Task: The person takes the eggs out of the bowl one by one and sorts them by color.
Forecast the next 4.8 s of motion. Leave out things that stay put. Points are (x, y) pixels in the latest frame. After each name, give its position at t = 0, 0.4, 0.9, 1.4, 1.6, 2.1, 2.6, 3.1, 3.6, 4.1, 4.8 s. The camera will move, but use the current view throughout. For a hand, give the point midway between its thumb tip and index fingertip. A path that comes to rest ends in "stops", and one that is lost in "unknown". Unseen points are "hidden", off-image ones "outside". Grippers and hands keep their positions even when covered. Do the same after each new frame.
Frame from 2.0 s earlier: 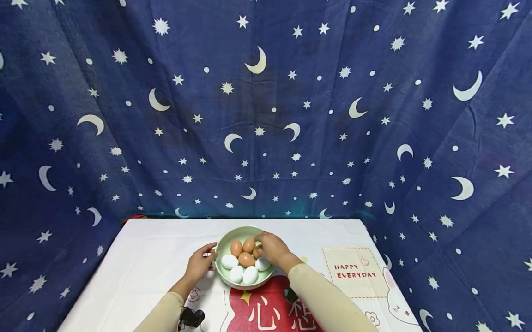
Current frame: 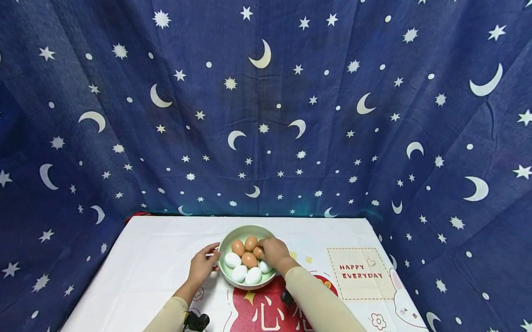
brown egg: (259, 252) (260, 253) (260, 252) (259, 249) (260, 249) (265, 247) (273, 246) (291, 243) (296, 251) stops
right hand: (259, 253) (259, 253) (259, 251) (258, 247) (258, 248) (264, 246) (273, 244) (292, 241) (299, 248) stops

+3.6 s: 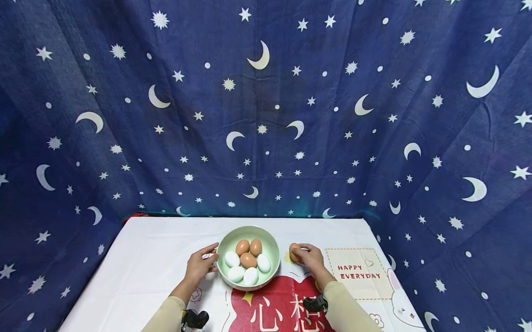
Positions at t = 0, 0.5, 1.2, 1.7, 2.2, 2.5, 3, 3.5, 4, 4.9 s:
right hand: (297, 249) (299, 251) (298, 252) (298, 252) (299, 252) (300, 251) (300, 246) (290, 230) (261, 232) (255, 244)

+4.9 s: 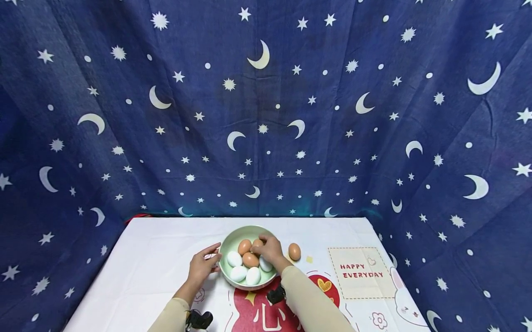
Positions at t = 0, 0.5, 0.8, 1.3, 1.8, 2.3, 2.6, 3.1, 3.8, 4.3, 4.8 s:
brown egg: (258, 246) (257, 247) (257, 247) (257, 246) (257, 247) (256, 245) (256, 243) (260, 243) (277, 242) (297, 240) (315, 244)
right hand: (257, 243) (257, 245) (256, 245) (257, 245) (256, 245) (256, 243) (257, 242) (261, 242) (278, 242) (299, 239) (317, 243)

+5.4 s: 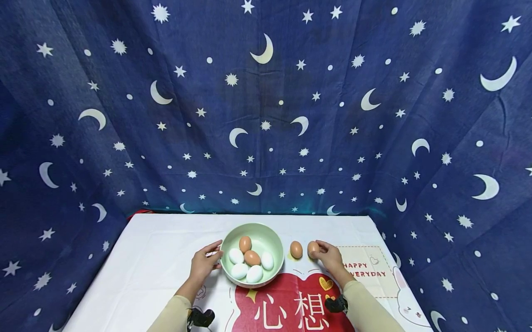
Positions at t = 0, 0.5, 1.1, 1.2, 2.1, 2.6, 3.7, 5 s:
right hand: (317, 248) (317, 249) (317, 248) (317, 248) (314, 247) (315, 246) (289, 230) (253, 251)

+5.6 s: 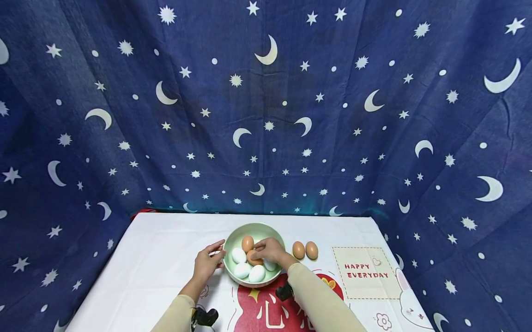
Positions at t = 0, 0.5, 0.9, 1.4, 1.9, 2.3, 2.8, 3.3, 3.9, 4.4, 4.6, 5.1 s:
brown egg: (254, 257) (255, 258) (255, 257) (254, 254) (256, 249) (258, 248) (267, 246) (281, 247) (319, 236) (328, 242) (329, 244) (325, 250)
right hand: (254, 255) (253, 257) (253, 256) (254, 251) (255, 245) (257, 243) (267, 242) (282, 243) (321, 231) (331, 236) (332, 240) (330, 246)

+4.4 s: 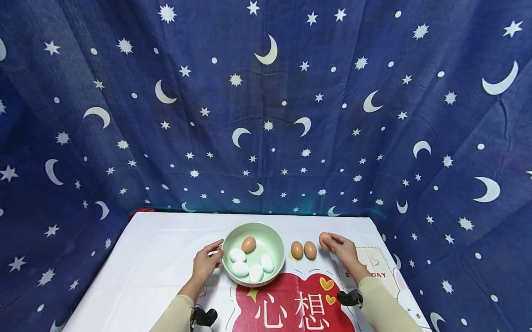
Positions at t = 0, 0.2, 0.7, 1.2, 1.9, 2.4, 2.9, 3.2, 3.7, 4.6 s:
right hand: (329, 236) (331, 240) (329, 246) (328, 247) (330, 247) (329, 246) (328, 234) (303, 220) (259, 229) (250, 243)

